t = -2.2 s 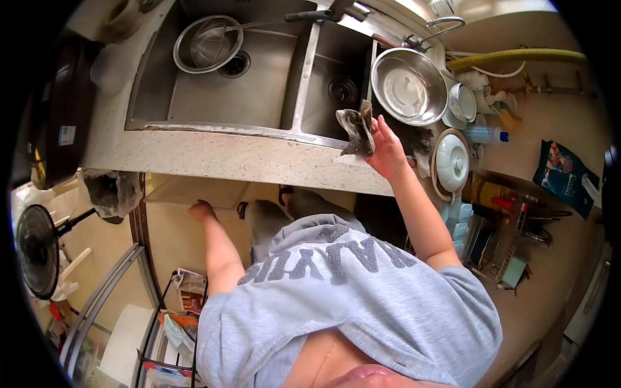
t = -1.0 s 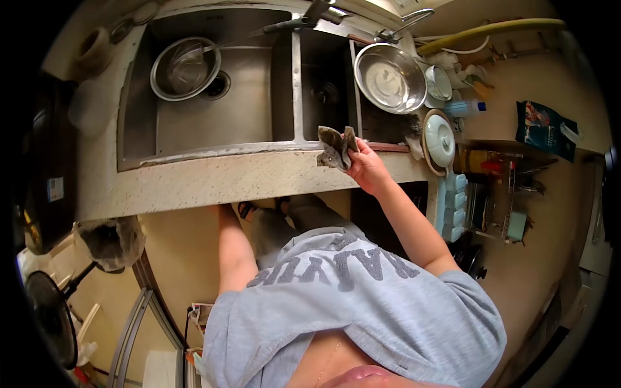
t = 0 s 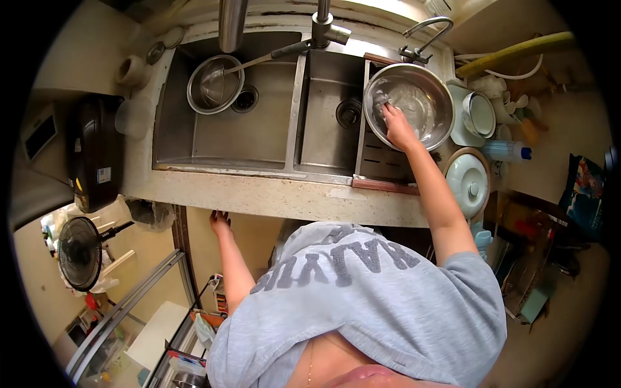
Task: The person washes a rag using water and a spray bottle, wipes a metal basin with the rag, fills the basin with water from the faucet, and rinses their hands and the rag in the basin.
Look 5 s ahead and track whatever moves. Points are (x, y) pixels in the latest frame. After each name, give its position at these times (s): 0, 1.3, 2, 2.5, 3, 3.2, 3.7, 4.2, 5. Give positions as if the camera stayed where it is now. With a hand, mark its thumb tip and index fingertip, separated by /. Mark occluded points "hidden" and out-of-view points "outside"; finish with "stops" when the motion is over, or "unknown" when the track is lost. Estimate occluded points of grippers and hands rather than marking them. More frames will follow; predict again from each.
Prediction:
gray rag: (381, 103) hidden (352, 104) (341, 104) (340, 100) (344, 102) (343, 106) (342, 110) (335, 117)
left hand: (216, 210)/(213, 209) (324, 98)/(327, 100) (343, 102)/(347, 97) (336, 94)/(340, 100) (317, 94)/(327, 96) (328, 96)/(331, 96) (324, 99)/(335, 99) (332, 92)/(341, 99) (335, 110)/(343, 110)
right hand: (388, 120)/(382, 111) (332, 111)/(329, 110) (379, 93)/(369, 93) (343, 107)/(346, 99) (365, 95)/(363, 95) (369, 91)/(368, 87) (374, 92)/(362, 94) (358, 90)/(350, 92) (347, 99)/(336, 100)

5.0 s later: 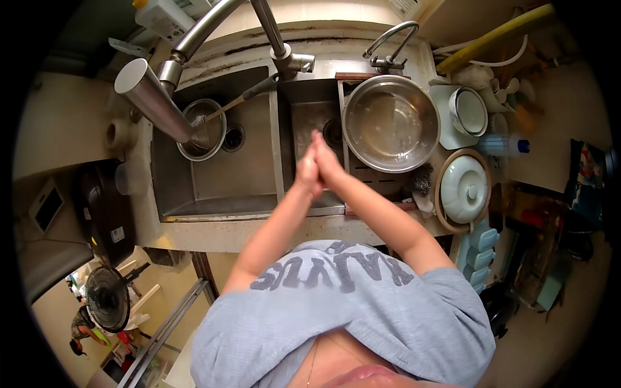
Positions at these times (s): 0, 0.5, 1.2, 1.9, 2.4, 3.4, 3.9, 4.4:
gray rag: (315, 154) (312, 159) (319, 143) (322, 146) (319, 153) (312, 165) (310, 164) (308, 170)
white spray bottle: (405, 6) (405, 6) (405, 6) (405, 6) (405, 6) (405, 6) outside hidden
left hand: (314, 145)/(323, 141) (308, 142)/(315, 144) (313, 139)/(317, 134) (315, 135)/(323, 139) (309, 144)/(315, 148) (310, 154)/(315, 154) (310, 154)/(315, 152) (305, 158)/(309, 157)
right hand: (322, 134)/(314, 133) (324, 135)/(314, 129) (358, 119)/(344, 127) (329, 157)/(324, 154) (321, 174)/(320, 158) (435, 23)/(439, 20) outside unknown

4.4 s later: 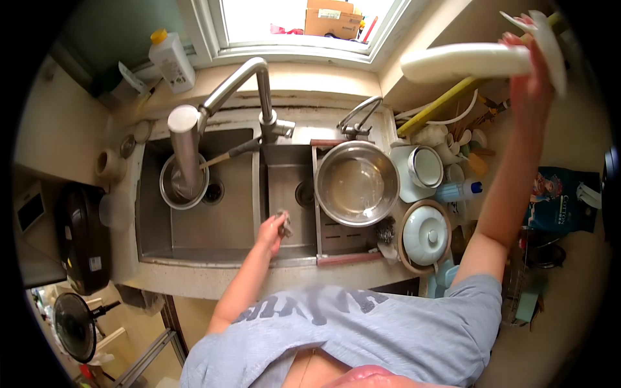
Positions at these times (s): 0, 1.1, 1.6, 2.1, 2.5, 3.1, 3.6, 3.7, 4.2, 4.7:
gray rag: (284, 224) (301, 214) (303, 213) (300, 211) (300, 208) (287, 207) (287, 199) (285, 198) (297, 206) hidden
white spray bottle: (485, 60) (343, 263) (344, 259) (345, 257) (356, 249) (408, 89) (376, 61) (374, 62) (368, 69) (368, 69)
left hand: (283, 214)/(286, 213) (293, 210)/(304, 208) (295, 208)/(307, 206) (292, 206)/(304, 203) (289, 204)/(301, 201) (278, 202)/(286, 198) (275, 195)/(285, 193) (273, 194)/(284, 193) (286, 197)/(292, 197) (281, 194)/(289, 198)
right hand: (519, 47)/(515, 23) (320, 246)/(320, 234) (320, 241)/(320, 230) (320, 240)/(322, 230) (345, 232)/(343, 219) (420, 56)/(430, 47) (384, 37)/(393, 29) (384, 35)/(395, 29) (304, 199)/(303, 205) (287, 195)/(289, 203)

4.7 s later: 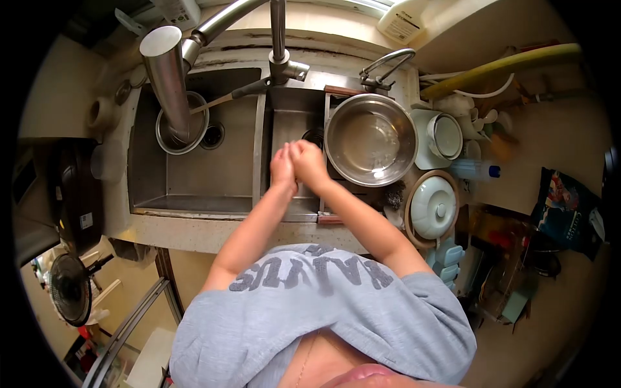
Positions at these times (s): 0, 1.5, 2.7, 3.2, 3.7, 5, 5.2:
gray rag: hidden (284, 148) (286, 149) (294, 158) (300, 151) (328, 143) (336, 143)
left hand: (286, 142)/(294, 147) (278, 140)/(284, 145) (270, 133)/(276, 137) (285, 146)/(292, 158) (299, 148)/(294, 141) (294, 148)/(301, 147) (292, 145)/(303, 146)
right hand: (293, 143)/(294, 152) (282, 153)/(286, 162) (290, 158)/(297, 148) (292, 136)/(296, 148) (317, 130)/(310, 147) (341, 141)/(345, 133) (345, 133)/(351, 134)

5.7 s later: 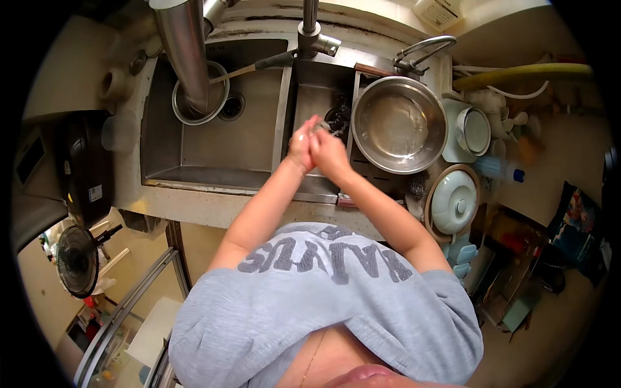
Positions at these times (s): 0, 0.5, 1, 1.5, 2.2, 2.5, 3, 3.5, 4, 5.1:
gray rag: (321, 127) (317, 125) (311, 142) (328, 125) (371, 125) (333, 127) (322, 127) (334, 119) (308, 135) (335, 130)
left hand: (309, 120)/(323, 115) (310, 121)/(318, 116) (297, 112)/(307, 126) (306, 126)/(309, 126) (336, 127)/(339, 122) (324, 101)/(346, 99) (315, 119)/(331, 111) (308, 117)/(317, 121) (304, 110)/(316, 120) (303, 111)/(322, 120)
right hand: (312, 135)/(316, 139) (315, 125)/(318, 128) (314, 149)/(318, 142) (347, 126)/(348, 126) (381, 120)/(380, 121) (343, 120)/(341, 120) (328, 109)/(329, 117) (359, 97)/(348, 111) (309, 131)/(312, 139) (352, 113)/(345, 120)

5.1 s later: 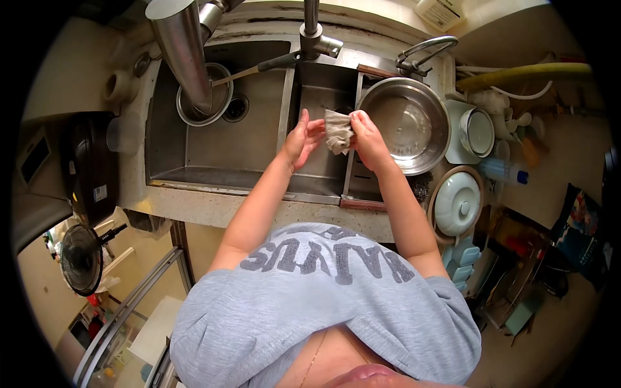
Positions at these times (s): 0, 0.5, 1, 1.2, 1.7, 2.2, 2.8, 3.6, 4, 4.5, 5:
gray rag: (338, 132) (324, 133) (317, 139) (317, 142) (328, 143) (329, 153) (335, 151) (338, 148) (333, 142) (319, 132) (316, 130)
white spray bottle: (441, 13) (441, 13) outside outside (521, 159) (380, 212) (377, 204) (379, 200) (395, 194) (499, 66) (454, 4)
left hand: (306, 113)/(324, 122) (311, 114)/(321, 118) (302, 122)/(312, 125) (304, 126)/(313, 129) (317, 131)/(325, 130) (314, 142)/(328, 139) (322, 138)/(335, 138) (325, 136)/(338, 134) (319, 129)/(332, 127) (306, 121)/(318, 119) (301, 122)/(313, 118)
right hand: (354, 115)/(347, 121) (445, 76)/(445, 73) outside outside (549, 121)/(543, 89) (361, 189)/(363, 171) (358, 177)/(361, 161) (358, 172)/(362, 157) (386, 165)/(392, 149) (522, 39)/(530, 35) outside

